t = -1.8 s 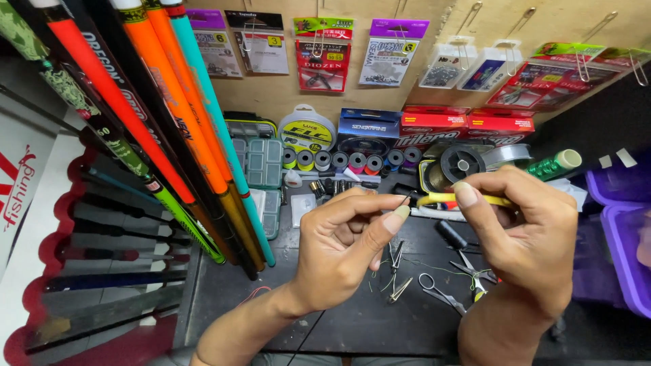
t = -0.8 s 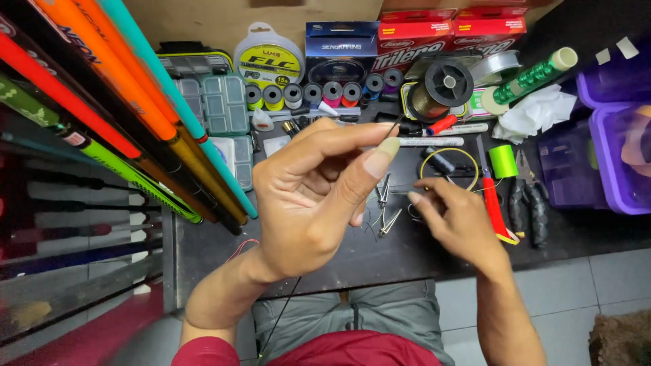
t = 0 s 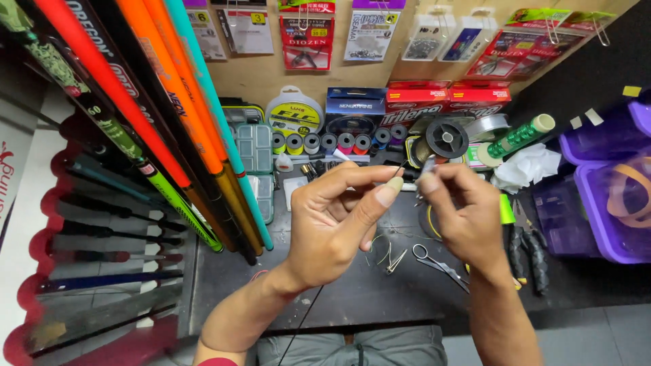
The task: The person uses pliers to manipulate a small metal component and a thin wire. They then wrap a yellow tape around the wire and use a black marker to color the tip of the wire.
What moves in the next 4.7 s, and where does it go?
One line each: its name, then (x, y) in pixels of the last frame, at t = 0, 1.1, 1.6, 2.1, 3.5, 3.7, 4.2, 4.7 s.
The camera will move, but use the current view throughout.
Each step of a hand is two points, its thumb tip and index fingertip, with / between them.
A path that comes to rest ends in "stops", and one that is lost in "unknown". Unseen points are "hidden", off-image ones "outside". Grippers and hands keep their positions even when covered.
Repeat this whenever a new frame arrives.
large silver nail clipper: (427, 171) (429, 153) (420, 150) stops
thin black wire: (396, 174) (380, 150) stops
left hand: (388, 192)/(394, 173) (375, 173)/(380, 148) (369, 168)/(375, 153) stops
right hand: (427, 180)/(428, 185) (422, 190)/(467, 172) (415, 190)/(457, 173) (417, 189)/(459, 177) stops

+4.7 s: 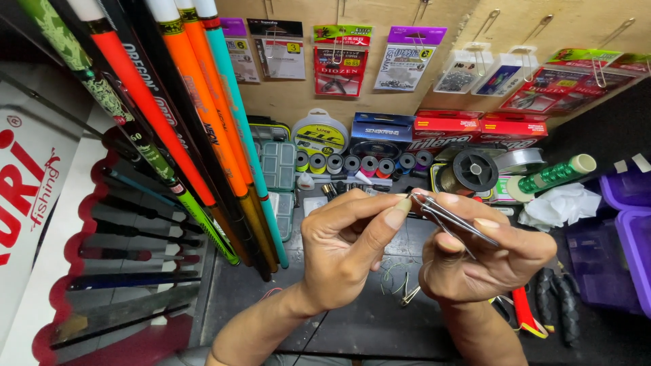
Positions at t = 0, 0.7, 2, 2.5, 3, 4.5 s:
large silver nail clipper: (453, 219) (459, 205) (462, 200) (487, 238) (519, 337) (518, 329)
thin black wire: (408, 196) (412, 201) (416, 201) (433, 244) (454, 341) (452, 334)
left hand: (396, 213)/(405, 200) (400, 216)/(408, 202) (405, 218)/(414, 204) (422, 260)/(429, 242) (431, 345)/(443, 328) (430, 337)/(446, 320)
right hand: (444, 237)/(493, 233) (470, 231)/(496, 203) (474, 216)/(495, 197) (504, 262)/(525, 232) (607, 343)/(568, 322) (608, 336)/(564, 313)

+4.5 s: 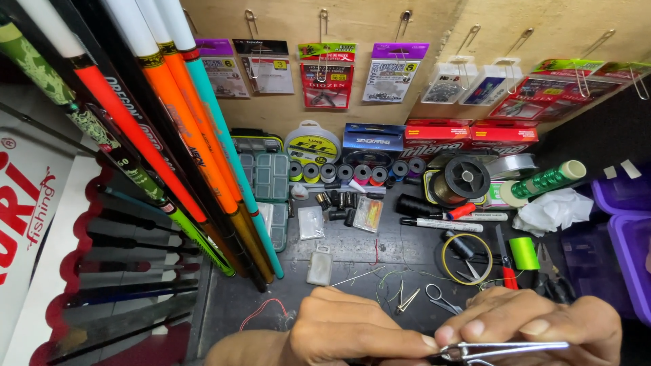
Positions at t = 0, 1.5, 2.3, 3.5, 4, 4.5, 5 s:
large silver nail clipper: (496, 351) (499, 355) (497, 349) (461, 242) (476, 237) (526, 255) (458, 257)
thin black wire: (432, 356) (437, 360) (434, 353) (410, 251) (408, 255) (393, 268) (392, 294)
left hand: (411, 359)/(427, 341) (403, 362)/(429, 347) (421, 359)/(427, 342) (407, 264)/(409, 248) (406, 270)/(407, 255) (391, 284)/(389, 268) (390, 306)/(389, 290)
right hand: (581, 358)/(539, 336) (576, 354)/(540, 336) (574, 355)/(538, 333) (474, 258)/(496, 236) (492, 255)/(503, 224) (559, 255)/(552, 254) (415, 263)/(419, 262)

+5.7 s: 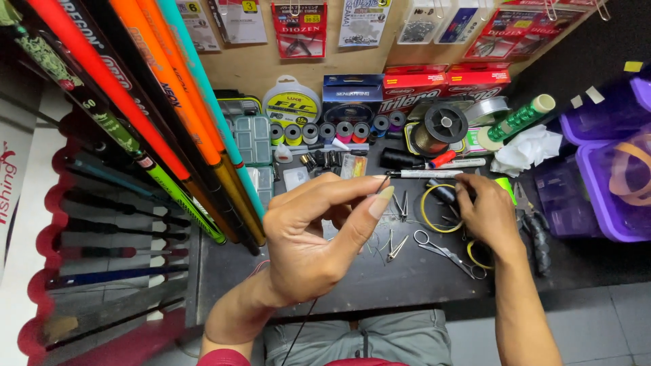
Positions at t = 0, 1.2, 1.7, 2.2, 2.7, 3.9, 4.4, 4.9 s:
yellow tape roll: (444, 208) (442, 99) hidden hidden outside hidden hidden hidden
thin black wire: (384, 185) (369, 152) (357, 134) (367, 132) (378, 138) (403, 136) (396, 134) (399, 132)
left hand: (385, 200)/(382, 182) (366, 166)/(366, 154) (359, 148)/(357, 131) (367, 145)/(364, 130) (375, 150)/(373, 133) (398, 147)/(392, 120) (395, 148)/(389, 123) (395, 146)/(393, 126)
right hand: (459, 189)/(457, 179) (472, 141)/(463, 133) (438, 140)/(436, 148) (427, 142)/(426, 153) (458, 143)/(452, 142) (442, 149)/(446, 151) (436, 146)/(437, 153) (432, 144)/(433, 152)

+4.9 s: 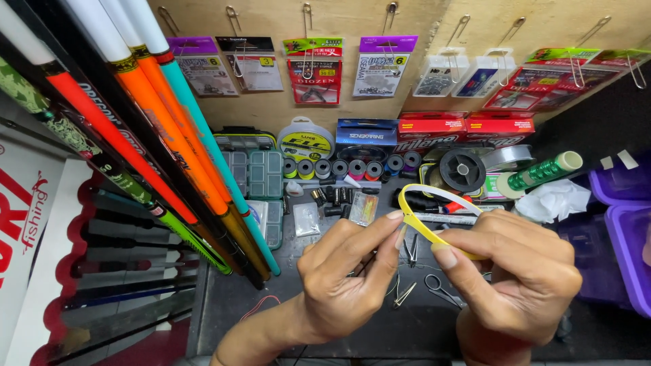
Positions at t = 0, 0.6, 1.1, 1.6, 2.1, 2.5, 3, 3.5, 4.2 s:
yellow tape roll: (444, 218) (443, 217) (442, 217) (442, 217) (442, 218) (441, 217) (436, 220) (432, 208) (424, 205)
left hand: (397, 231)/(395, 217) (396, 232)/(393, 215) (396, 232)/(392, 212) (397, 233)/(391, 211) (396, 233)/(395, 214) (393, 234)/(393, 213) (393, 248)/(405, 221) (388, 244)/(406, 224) (388, 244)/(405, 224)
right hand: (434, 241)/(436, 244) (433, 240)/(437, 239) (432, 240)/(436, 236) (431, 242)/(435, 238) (433, 241)/(434, 241) (430, 239)/(435, 238) (429, 239)/(431, 239) (418, 235)/(429, 254) (416, 226)/(435, 257)

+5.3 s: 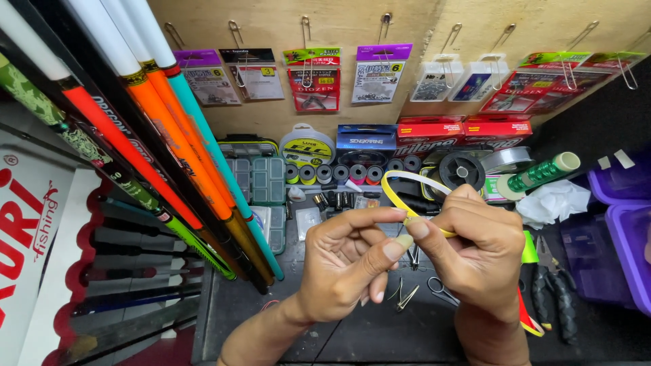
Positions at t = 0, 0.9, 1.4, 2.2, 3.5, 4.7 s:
yellow tape roll: (420, 201) (421, 202) (421, 200) (420, 199) (412, 201) (422, 227)
thin black wire: (402, 228) (401, 226) (404, 228) (404, 230) (404, 227) (411, 243)
left hand: (398, 246)/(402, 216) (392, 241)/(402, 228) (388, 241)/(401, 235) (385, 234)/(405, 244) (389, 240)/(409, 247) (398, 256)/(414, 252)
right hand: (411, 219)/(425, 245) (413, 220)/(426, 244) (417, 223)/(424, 245) (417, 224)/(409, 242) (414, 226)/(409, 244) (436, 256)/(411, 262)

